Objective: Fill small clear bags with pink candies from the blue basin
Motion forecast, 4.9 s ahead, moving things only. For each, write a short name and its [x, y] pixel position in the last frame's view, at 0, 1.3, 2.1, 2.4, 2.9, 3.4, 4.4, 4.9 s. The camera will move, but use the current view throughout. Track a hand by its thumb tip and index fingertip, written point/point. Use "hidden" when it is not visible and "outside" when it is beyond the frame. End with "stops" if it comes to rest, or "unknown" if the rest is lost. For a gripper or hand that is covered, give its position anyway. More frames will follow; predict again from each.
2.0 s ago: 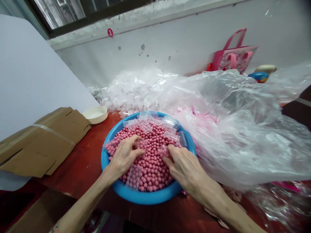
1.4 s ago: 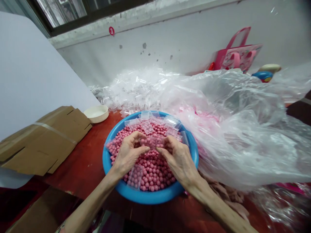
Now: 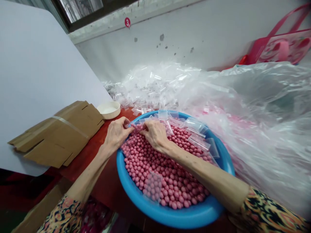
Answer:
small clear zip bag: [140, 128] [160, 145] [140, 129] [139, 134] [131, 148] [131, 148] [136, 146] [136, 148]
small clear zip bag: [153, 186] [153, 186] [153, 186] [153, 186] [153, 186] [153, 188] [172, 176] [172, 176]
left hand: [134, 127]/[131, 125] [133, 128]/[128, 130] [132, 129]/[129, 129] [132, 130]/[129, 128] [131, 130]/[131, 128] [131, 128]/[129, 129] [134, 147]/[132, 152] [143, 151]/[140, 152]
right hand: [142, 130]/[142, 132] [160, 155]/[166, 160] [142, 132]/[142, 134] [141, 140]/[142, 142] [137, 157]/[140, 162] [149, 178]/[149, 174] [181, 177]/[169, 168] [170, 167]/[163, 157]

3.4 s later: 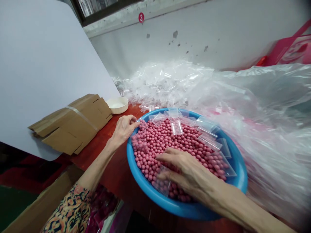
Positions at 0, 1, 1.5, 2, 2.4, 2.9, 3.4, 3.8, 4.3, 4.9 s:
small clear zip bag: [139, 142] [145, 140] [146, 141] [148, 142] [148, 142] [145, 139] [148, 139] stops
small clear zip bag: [162, 180] [180, 171] [182, 171] [180, 171] [179, 170] [179, 159] [175, 156] [176, 156] [169, 162] [142, 147]
left hand: [141, 122]/[138, 124] [144, 141]/[142, 145] [154, 145]/[150, 145] [149, 141]/[150, 141] [148, 142]/[151, 141] [146, 140]/[143, 143] [154, 149]/[157, 146] [160, 157]/[162, 154] [151, 157]/[153, 154] [142, 152]/[142, 145]
right hand: [158, 171]/[158, 167] [190, 173]/[178, 164] [180, 163]/[172, 153] unknown

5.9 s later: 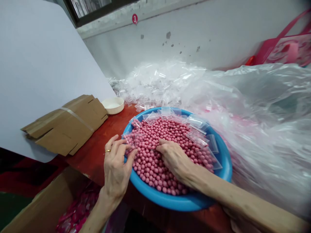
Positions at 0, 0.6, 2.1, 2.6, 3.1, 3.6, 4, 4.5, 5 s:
small clear zip bag: [159, 150] [161, 150] [134, 148] [133, 153] stops
small clear zip bag: hidden hidden [196, 138] [196, 138] [197, 138] [174, 155] [178, 147] [181, 147] [184, 141]
small clear zip bag: hidden hidden [210, 160] [198, 157] [198, 159] [199, 153] [188, 147] [193, 152] [196, 142]
left hand: [134, 149]/[132, 150] [133, 153]/[133, 152] [147, 153]/[149, 153] [179, 148]/[175, 152] [201, 140]/[195, 137] [172, 162]/[177, 152] [174, 148]/[178, 154] [177, 149]/[179, 155] [186, 147]/[187, 147]
right hand: [161, 152]/[158, 159] [160, 157]/[168, 162] [206, 146]/[198, 141] [199, 157]/[194, 153] [200, 168]/[189, 163] [204, 156]/[199, 158] [190, 150]/[185, 150] [198, 154]/[194, 158] [195, 146]/[193, 146]

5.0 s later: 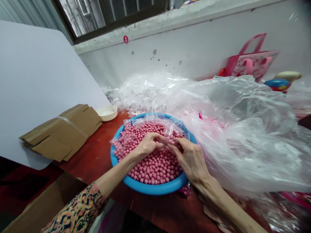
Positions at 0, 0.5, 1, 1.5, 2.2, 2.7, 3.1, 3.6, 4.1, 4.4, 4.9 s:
small clear zip bag: [163, 140] [162, 144] [163, 143] [159, 144] [164, 143] [160, 151] [167, 150] [163, 149] [148, 148] [126, 156] [124, 154]
small clear zip bag: [172, 140] [173, 144] [173, 145] [172, 145] [176, 144] [176, 138] [176, 140] [176, 140] [171, 143] [161, 143] [143, 147]
left hand: [165, 145]/[166, 145] [157, 147]/[160, 146] [157, 150]/[162, 152] [153, 158]/[161, 155] [169, 155]/[171, 152] [159, 160]/[159, 161] [172, 159]/[171, 158] [168, 156]/[166, 148] [152, 153]/[149, 141] [128, 159]/[126, 149] [125, 156]/[122, 152]
right hand: [171, 143]/[170, 143] [174, 146]/[172, 145] [173, 147]/[172, 149] [174, 147]/[172, 147] [175, 146]/[173, 141] [174, 141]/[173, 139] [176, 141]/[176, 138] [177, 143]/[176, 139] [173, 145]/[174, 141] [165, 145]/[165, 144] [143, 149]/[148, 154]

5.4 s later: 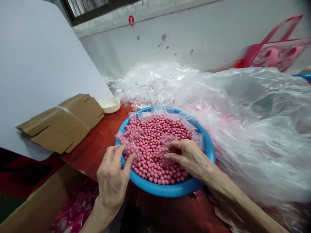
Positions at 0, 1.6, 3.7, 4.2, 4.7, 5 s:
small clear zip bag: [131, 151] [130, 143] [129, 148] stops
small clear zip bag: [169, 140] [169, 140] [178, 137] [174, 135] [180, 138] [179, 139]
small clear zip bag: [198, 140] [198, 140] hidden [183, 136] [190, 136] [195, 135]
left hand: [133, 153]/[127, 145] [138, 151]/[139, 138] [175, 139]/[176, 141] [172, 140]/[174, 139] [176, 143]/[177, 141] [182, 144]/[183, 143]

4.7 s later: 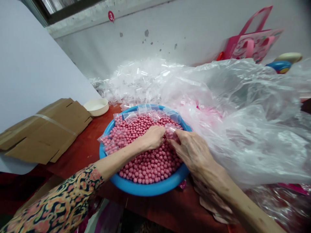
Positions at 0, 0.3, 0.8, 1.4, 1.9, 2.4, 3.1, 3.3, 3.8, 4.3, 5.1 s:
small clear zip bag: [163, 135] [163, 136] [158, 135] [153, 149] [162, 146] [160, 138] [159, 138] [160, 137] [150, 144] [147, 153] [130, 150]
small clear zip bag: [172, 132] [175, 131] [176, 131] [176, 130] [177, 131] [178, 130] [178, 131] [175, 133] [170, 140] [170, 142] [166, 142]
left hand: [161, 140]/[159, 139] [166, 141]/[166, 140] [159, 137]/[158, 131] [149, 150]/[148, 151] [164, 151]/[158, 151] [163, 146]/[159, 148] [169, 145]/[161, 141] [167, 144]/[158, 143] [155, 153]/[150, 153] [154, 161]/[151, 156] [133, 152]/[134, 141]
right hand: [170, 140]/[175, 143] [173, 137]/[175, 140] [176, 136]/[174, 133] [176, 136]/[175, 133] [177, 136]/[175, 131] [179, 135]/[178, 133] [177, 137]/[175, 134] [171, 140]/[171, 140] [168, 143]/[169, 142] [167, 145]/[169, 142] [162, 146]/[171, 151]

